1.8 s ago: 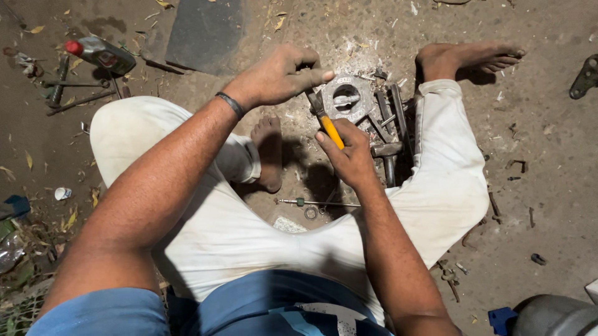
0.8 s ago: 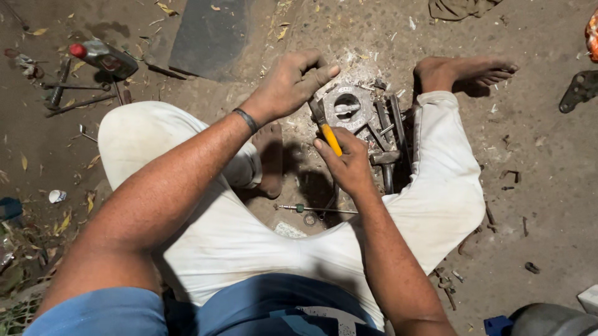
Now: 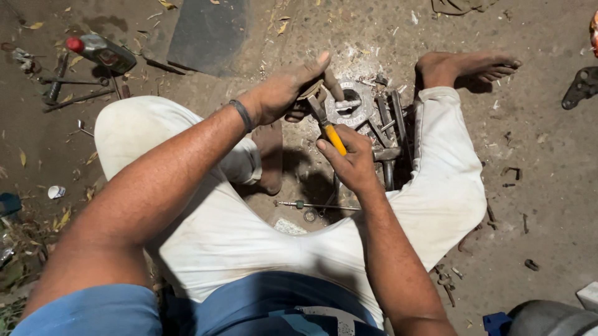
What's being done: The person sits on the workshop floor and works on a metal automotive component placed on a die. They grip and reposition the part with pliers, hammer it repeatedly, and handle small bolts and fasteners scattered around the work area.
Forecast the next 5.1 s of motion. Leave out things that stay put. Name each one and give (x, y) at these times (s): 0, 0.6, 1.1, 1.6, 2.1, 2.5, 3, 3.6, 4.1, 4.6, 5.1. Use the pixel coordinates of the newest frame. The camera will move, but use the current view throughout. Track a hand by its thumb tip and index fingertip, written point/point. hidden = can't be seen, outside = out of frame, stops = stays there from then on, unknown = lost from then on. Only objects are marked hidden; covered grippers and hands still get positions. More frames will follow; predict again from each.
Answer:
yellow-handled pliers: (329, 130) (339, 127) (332, 134) (337, 134) (345, 123) (345, 119) (344, 118) (343, 120) (345, 118) (357, 114) (353, 115)
small rusty toothed gear part: (311, 90) (309, 95) (307, 99) (312, 94) (327, 83) (329, 79) (326, 80) (328, 88) (329, 90) stops
left hand: (323, 52)/(337, 98) (338, 80)/(318, 97) (321, 64)/(329, 114) (305, 35)/(348, 87) (313, 48)/(341, 77) (326, 67)/(330, 70) (323, 61)/(326, 82) (322, 73)/(329, 92) (324, 74)/(327, 99) (325, 75)/(329, 97) (333, 76)/(315, 96)
right hand: (319, 143)/(328, 141) (329, 138)/(333, 128) (320, 145)/(324, 151) (325, 144)/(326, 152) (335, 137)/(329, 143) (337, 136)/(329, 142) (337, 135)/(324, 134) (336, 137)/(324, 135) (339, 136)/(327, 133) (350, 131)/(336, 132) (343, 132)/(333, 130)

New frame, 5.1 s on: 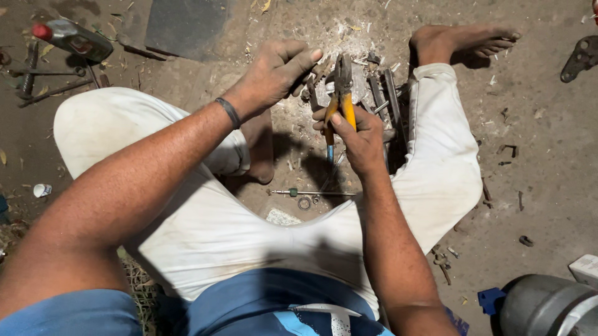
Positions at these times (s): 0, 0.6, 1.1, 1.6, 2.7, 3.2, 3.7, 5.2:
yellow-handled pliers: (343, 96) (350, 99) (343, 104) (340, 98) (297, 119) (306, 115) (306, 109) (312, 108)
small rusty toothed gear part: (320, 69) (313, 56) (316, 59) hidden hidden (324, 107) hidden (324, 100)
blue steel punch: (330, 153) (330, 153) (330, 153) (330, 153) (330, 153) (330, 153) (328, 134) hidden
left hand: (319, 53)/(302, 77) (315, 39)/(291, 61) (319, 45)/(293, 59) (316, 76)/(307, 84) (293, 126)/(290, 117) (299, 123)/(297, 115) (305, 116)/(301, 105) (299, 118)/(302, 115)
right hand: (334, 115)/(323, 113) (340, 115)/(345, 112) (334, 120)/(340, 113) (325, 109)/(323, 115) unknown

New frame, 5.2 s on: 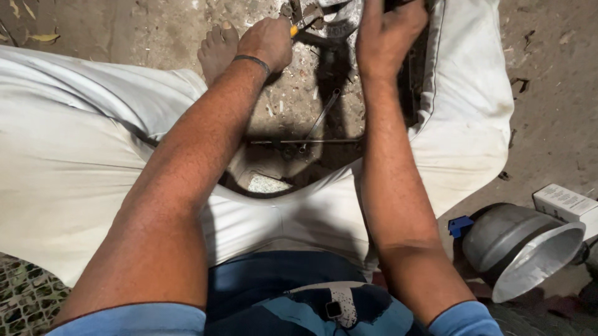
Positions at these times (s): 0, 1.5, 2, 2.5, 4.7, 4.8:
blue steel punch: hidden (341, 3) hidden hidden (350, 10) (345, 6)
left hand: (279, 44)/(283, 38) (281, 44)/(284, 40) (282, 45)/(281, 34) (286, 38)/(280, 27) (310, 10)/(301, 0) (347, 37)/(333, 17)
right hand: outside outside outside/(396, 12) outside/(371, 3) outside (324, 1)/outside

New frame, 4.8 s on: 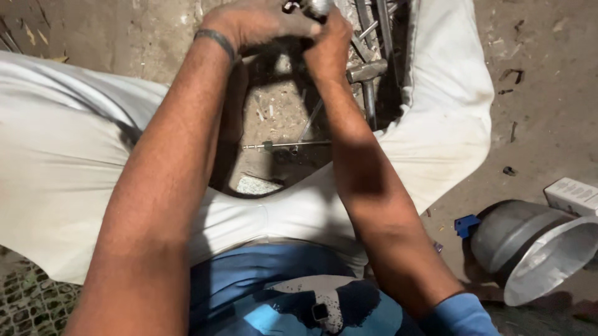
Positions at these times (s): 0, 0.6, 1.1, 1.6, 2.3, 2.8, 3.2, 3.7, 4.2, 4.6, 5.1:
small rusty toothed gear part: hidden hidden hidden hidden hidden (300, 16) (300, 16) (302, 11) (303, 6) (305, 2) outside
blue steel punch: (316, 7) (270, 7) (266, 12) (291, 14) (298, 14) (306, 63) outside (322, 36) (348, 89) stops
hammer with steel pipe handle: (368, 88) (378, 69) (348, 87) (345, 54) (366, 45) (348, 54) (397, 79) (392, 78) (393, 78) (392, 73) (395, 54)
left hand: (319, 36)/(308, 20) (292, 13)/outside (297, 17)/(298, 9) (309, 21)/(308, 4) (307, 23)/(310, 4) (310, 50)/(313, 33) outside (316, 26)/(304, 35) (313, 32)/(311, 13) (315, 2)/outside outside
right hand: (294, 4)/outside (365, 54)/(386, 78) (336, 75)/(353, 78) (331, 16)/(332, 25) (339, 42)/(347, 45) (330, 53)/(342, 56) (413, 18)/(401, 34) (403, 16)/(391, 30) (403, 15)/(390, 25) (398, 16)/(386, 28) (386, 15)/(376, 26)

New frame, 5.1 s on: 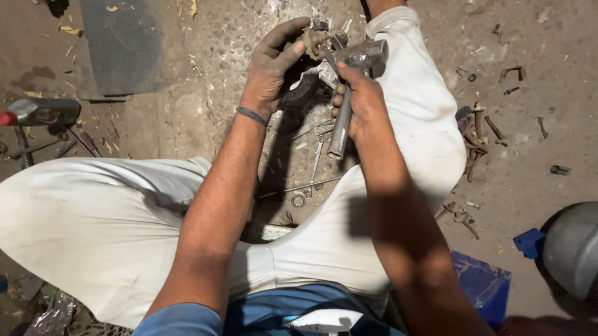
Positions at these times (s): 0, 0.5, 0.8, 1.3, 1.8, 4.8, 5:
small rusty toothed gear part: (315, 42) (314, 44) (315, 46) (313, 44) (307, 48) (292, 95) (291, 95)
blue steel punch: (322, 130) hidden hidden hidden hidden hidden (256, 79)
hammer with steel pipe handle: (349, 93) (345, 92) (344, 88) (334, 77) (289, 130) stops
left hand: (303, 47)/(305, 20) (298, 49)/(302, 24) (298, 49)/(302, 29) (295, 44)/(294, 35) (291, 51)/(291, 42) (266, 61)/(269, 61) (285, 77)/(278, 67)
right hand: (341, 64)/(338, 75) (335, 70)/(335, 76) (334, 72)/(333, 77) (322, 78)/(325, 62) (317, 54)/(318, 43) (286, 96)/(287, 84) (288, 99)/(288, 83)

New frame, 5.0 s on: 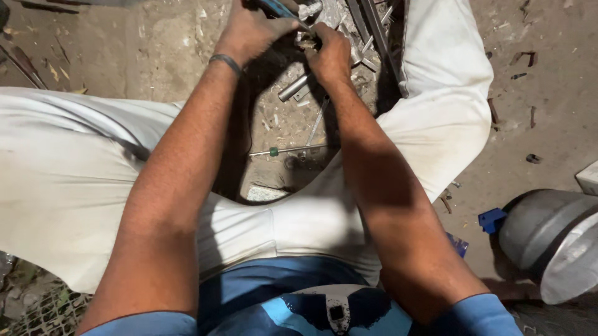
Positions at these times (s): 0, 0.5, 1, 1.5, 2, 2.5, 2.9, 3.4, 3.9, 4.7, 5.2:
blue steel punch: (278, 8) (299, 21) (284, 32) (278, 41) (308, 74) (321, 49) (321, 32) (309, 7) (308, 5) (311, 8) (314, 12)
hammer with steel pipe handle: (303, 82) (303, 82) (303, 82) (316, 66) (333, 50) (343, 69) (350, 77) (389, 30) (367, 4) (339, 12) (452, 4)
left hand: (310, 13)/outside (317, 40)/(311, 21) (313, 33)/(305, 20) (305, 42)/(313, 35) (314, 62)/(322, 46) (304, 52)/(323, 41) (306, 53)/(316, 41) (321, 30)/(310, 8) (315, 31)/(318, 20) (321, 34)/(315, 12) (322, 32)/(317, 13)
right hand: (301, 43)/(304, 22) (308, 42)/(301, 20) (308, 33)/(301, 11) (312, 56)/(324, 55) (302, 50)/(325, 61) (332, 40)/(328, 53) (337, 95)/(341, 99) (373, 66)/(374, 72) (359, 24)/(367, 32) (333, 39)/(344, 30) (410, 17)/(404, 39)

